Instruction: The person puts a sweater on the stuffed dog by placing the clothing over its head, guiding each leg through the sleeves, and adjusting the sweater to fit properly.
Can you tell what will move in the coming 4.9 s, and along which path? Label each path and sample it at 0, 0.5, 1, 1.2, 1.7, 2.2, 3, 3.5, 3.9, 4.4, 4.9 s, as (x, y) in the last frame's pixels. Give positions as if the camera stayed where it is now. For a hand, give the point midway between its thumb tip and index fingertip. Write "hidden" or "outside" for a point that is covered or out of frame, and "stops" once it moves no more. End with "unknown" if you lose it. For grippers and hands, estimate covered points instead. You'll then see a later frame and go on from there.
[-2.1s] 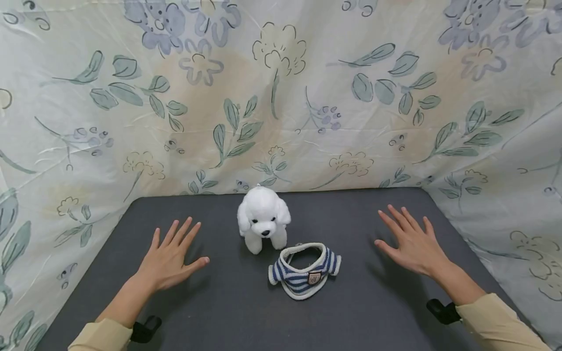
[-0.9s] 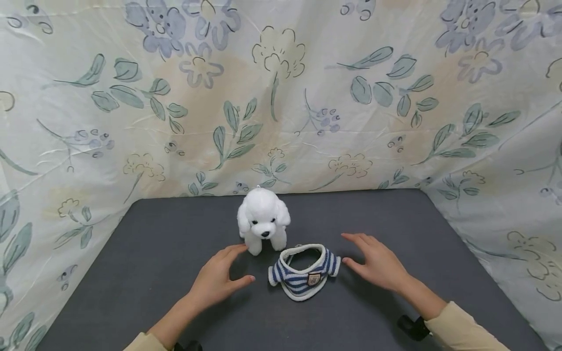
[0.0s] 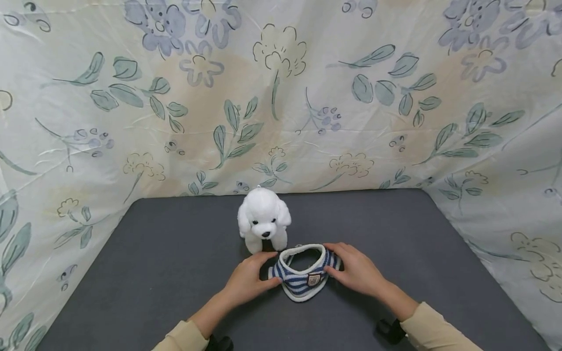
blue and white striped sweater: (304, 275) (303, 277) (302, 276) (303, 276) (302, 266) (295, 237) (263, 196) (256, 196) (258, 200) stops
left hand: (281, 267) (284, 268) (281, 270) (280, 272) (275, 265) (266, 237) (233, 190) (227, 186) (230, 193) (230, 199) (234, 204)
right hand: (326, 258) (323, 260) (326, 262) (327, 261) (329, 249) (326, 217) (294, 174) (285, 172) (285, 177) (285, 182) (281, 199)

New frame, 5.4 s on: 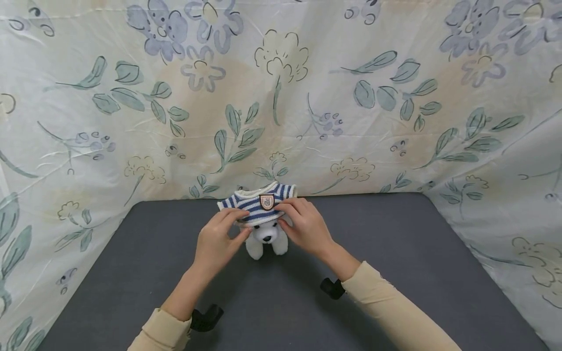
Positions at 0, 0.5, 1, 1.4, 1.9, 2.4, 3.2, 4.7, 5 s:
blue and white striped sweater: (258, 205) (259, 206) (261, 218) (262, 228) (262, 236) (264, 240) (264, 232) (264, 237) (264, 237)
left hand: (251, 223) (252, 222) (251, 235) (252, 247) (252, 253) (255, 255) (257, 244) (253, 215) (253, 216)
right hand: (279, 216) (281, 215) (283, 232) (283, 243) (284, 248) (286, 249) (285, 236) (274, 209) (275, 210)

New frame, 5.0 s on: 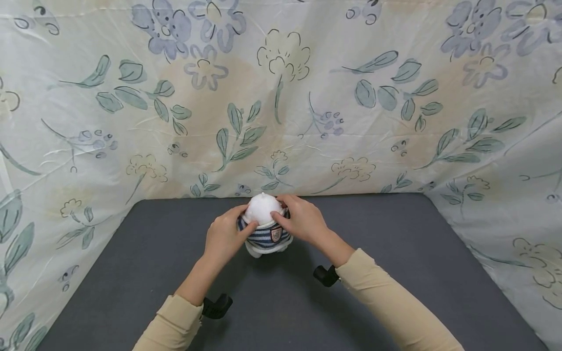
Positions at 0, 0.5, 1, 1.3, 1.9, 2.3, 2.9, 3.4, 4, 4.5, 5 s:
blue and white striped sweater: (265, 236) (266, 237) (265, 238) (264, 239) (265, 241) (264, 242) (264, 241) (263, 243) (262, 247) (260, 250) (259, 251)
right hand: (276, 209) (277, 211) (275, 212) (273, 215) (276, 217) (277, 221) (276, 215) (278, 217) (278, 224) stops

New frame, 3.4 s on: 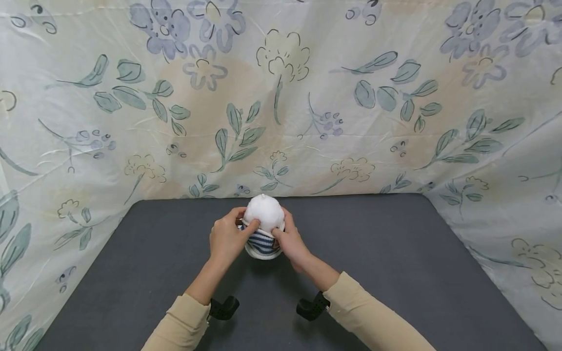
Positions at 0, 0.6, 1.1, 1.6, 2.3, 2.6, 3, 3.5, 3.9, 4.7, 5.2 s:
right hand: (277, 218) (278, 224) (278, 226) (277, 227) (276, 228) (279, 225) (283, 220) (284, 222) (287, 207) (265, 210) (267, 212)

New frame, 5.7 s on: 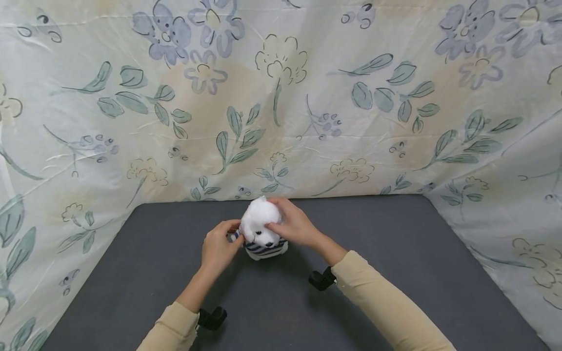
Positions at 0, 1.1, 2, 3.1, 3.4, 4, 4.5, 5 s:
white stuffed dog: (263, 227) (264, 226) (263, 227) (283, 239) (291, 244) (294, 249) (292, 248) (289, 248)
blue and white striped sweater: (265, 250) (265, 248) (264, 250) (282, 251) (288, 245) (291, 237) (289, 232) (286, 227)
left hand: (244, 230) (247, 229) (254, 227) (275, 237) (282, 238) (285, 236) (275, 230) (270, 225)
right hand: (268, 213) (280, 222) (275, 226) (292, 230) (298, 229) (304, 227) stops

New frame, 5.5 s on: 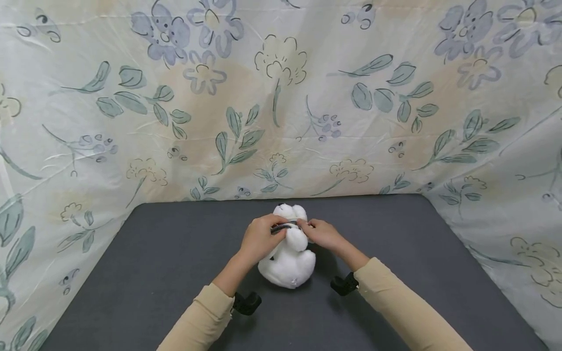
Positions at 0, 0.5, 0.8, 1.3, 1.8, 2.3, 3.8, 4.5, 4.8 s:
left hand: (290, 227) (285, 220) (284, 215) (287, 220) (282, 223) (284, 232) (294, 236) stops
right hand: (303, 226) (303, 218) (294, 225) (296, 222) (300, 221) (297, 221) (299, 228) (298, 241) (298, 243)

